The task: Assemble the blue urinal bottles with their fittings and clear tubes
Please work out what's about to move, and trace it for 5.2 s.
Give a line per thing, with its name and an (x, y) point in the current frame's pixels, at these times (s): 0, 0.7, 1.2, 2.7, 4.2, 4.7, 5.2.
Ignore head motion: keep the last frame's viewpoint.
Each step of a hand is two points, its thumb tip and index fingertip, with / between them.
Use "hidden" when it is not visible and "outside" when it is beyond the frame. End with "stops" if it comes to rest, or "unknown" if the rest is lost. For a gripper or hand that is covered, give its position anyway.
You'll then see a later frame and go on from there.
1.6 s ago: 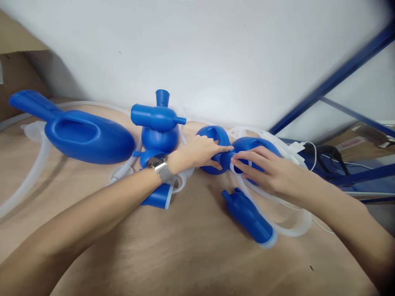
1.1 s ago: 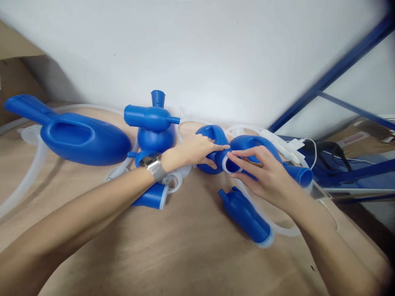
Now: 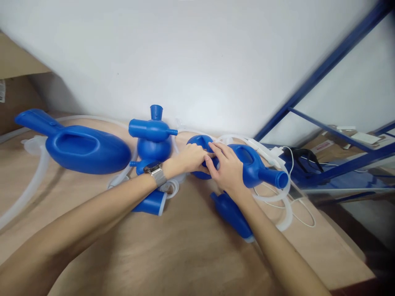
white plastic ring: (216, 156) hidden hidden (229, 164) stops
blue handled funnel cup with clear lid: (151, 203) (151, 203) (151, 203) (124, 184) (152, 224) (151, 221) (156, 226)
left hand: (208, 167)/(206, 160) (210, 170)/(215, 153) (193, 173)/(198, 159) (122, 196)/(121, 171) unknown
right hand: (206, 155)/(207, 144) (226, 145)/(216, 147) (208, 156)/(206, 148) (176, 182)/(164, 170) (185, 185)/(161, 193) (181, 198)/(163, 183) (192, 212)/(172, 187)

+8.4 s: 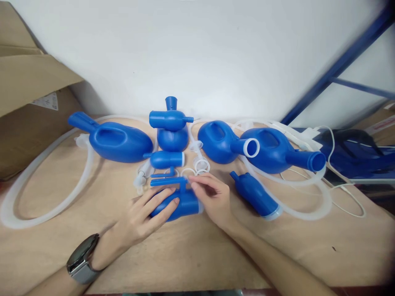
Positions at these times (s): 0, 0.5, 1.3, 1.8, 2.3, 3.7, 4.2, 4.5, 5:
blue handled funnel cup with clear lid: (177, 203) (174, 202) (177, 210) (177, 206) (178, 203) (178, 186) (212, 163) stops
long clear tube with cap fitting: (7, 217) (7, 217) (7, 217) (7, 217) (7, 217) (7, 217) (6, 219) (3, 218) outside
left hand: (166, 207)/(177, 200) (163, 207)/(173, 201) (169, 216)/(177, 212) (169, 214)/(178, 207) (169, 210)/(179, 201) (172, 199)/(169, 174) (149, 177)/(147, 163) (129, 134)/(130, 132) (118, 125)/(122, 123)
right hand: (193, 182)/(187, 178) (191, 185)/(186, 184) (187, 185)/(186, 191) (187, 183)/(187, 198) (187, 183)/(182, 184) (186, 190)/(190, 169) (220, 166)/(223, 159) stops

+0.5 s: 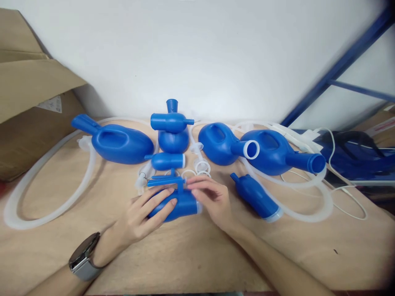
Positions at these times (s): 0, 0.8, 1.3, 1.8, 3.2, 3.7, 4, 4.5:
blue handled funnel cup with clear lid: (175, 203) (178, 211) (178, 207) (178, 205) (179, 187) (213, 165) stops
long clear tube with cap fitting: (11, 217) (11, 217) (11, 217) (11, 217) (11, 217) (13, 217) (10, 215) (2, 220)
left hand: (163, 209)/(174, 202) (170, 217)/(177, 214) (170, 215)/(179, 208) (170, 211)/(180, 203) (173, 200)/(170, 176) (150, 178)/(149, 165) (131, 136)/(132, 134) (122, 128)/(125, 125)
right hand: (191, 187)/(186, 185) (188, 187)/(187, 193) (188, 184)/(187, 199) (188, 185)/(183, 185) (187, 191)/(190, 170) (220, 168)/(224, 161) stops

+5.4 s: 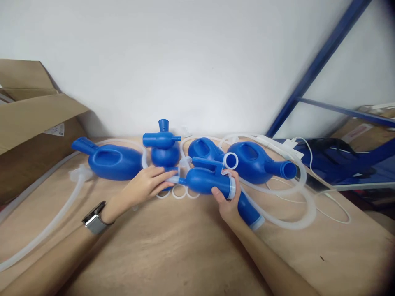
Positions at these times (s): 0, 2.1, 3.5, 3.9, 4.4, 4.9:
blue handled funnel cup with clear lid: (209, 182) (213, 200) (216, 206) (215, 205) (216, 197) (217, 186)
long clear tube with cap fitting: (31, 245) outside outside outside outside outside
left hand: (172, 183)/(177, 171) (183, 207)/(173, 206) (172, 202)/(176, 195) (170, 198)/(176, 192) (168, 202)/(181, 197) (171, 186)/(176, 167)
right hand: (213, 186)/(221, 174) (214, 205)/(222, 184) (220, 222)/(230, 199) (223, 218)/(230, 194) (231, 196)/(227, 180) (226, 189)/(234, 177)

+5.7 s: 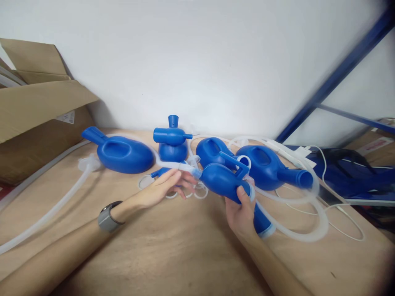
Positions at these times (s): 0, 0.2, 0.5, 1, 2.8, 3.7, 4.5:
blue handled funnel cup with clear lid: (225, 181) (226, 181) (225, 182) (223, 187) (217, 173) (200, 173) (156, 156)
long clear tube with cap fitting: (22, 236) (27, 235) (30, 234) (30, 238) outside outside (56, 114)
left hand: (182, 171)/(193, 180) (183, 176)/(194, 174) (186, 176)/(189, 188) (191, 185)/(190, 200) (96, 178)/(84, 174) (126, 169)/(138, 153) (82, 117)/(78, 108)
right hand: (237, 183)/(238, 174) (238, 184)/(239, 175) (237, 185)/(238, 175) (229, 195)/(239, 183) (219, 183)/(233, 172) (203, 182)/(221, 160) (151, 162)/(156, 145)

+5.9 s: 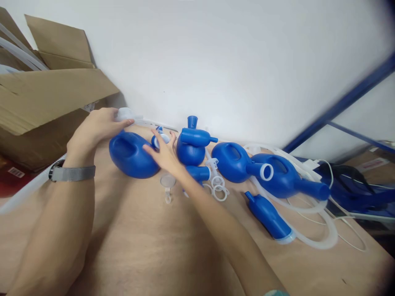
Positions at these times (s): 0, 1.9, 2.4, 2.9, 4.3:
long clear tube with cap fitting: (28, 189) (190, 85) (198, 163) (201, 198) (207, 205)
left hand: (135, 119)/(122, 124) (109, 86)/(105, 69) unknown
right hand: (143, 146)/(151, 131) outside unknown

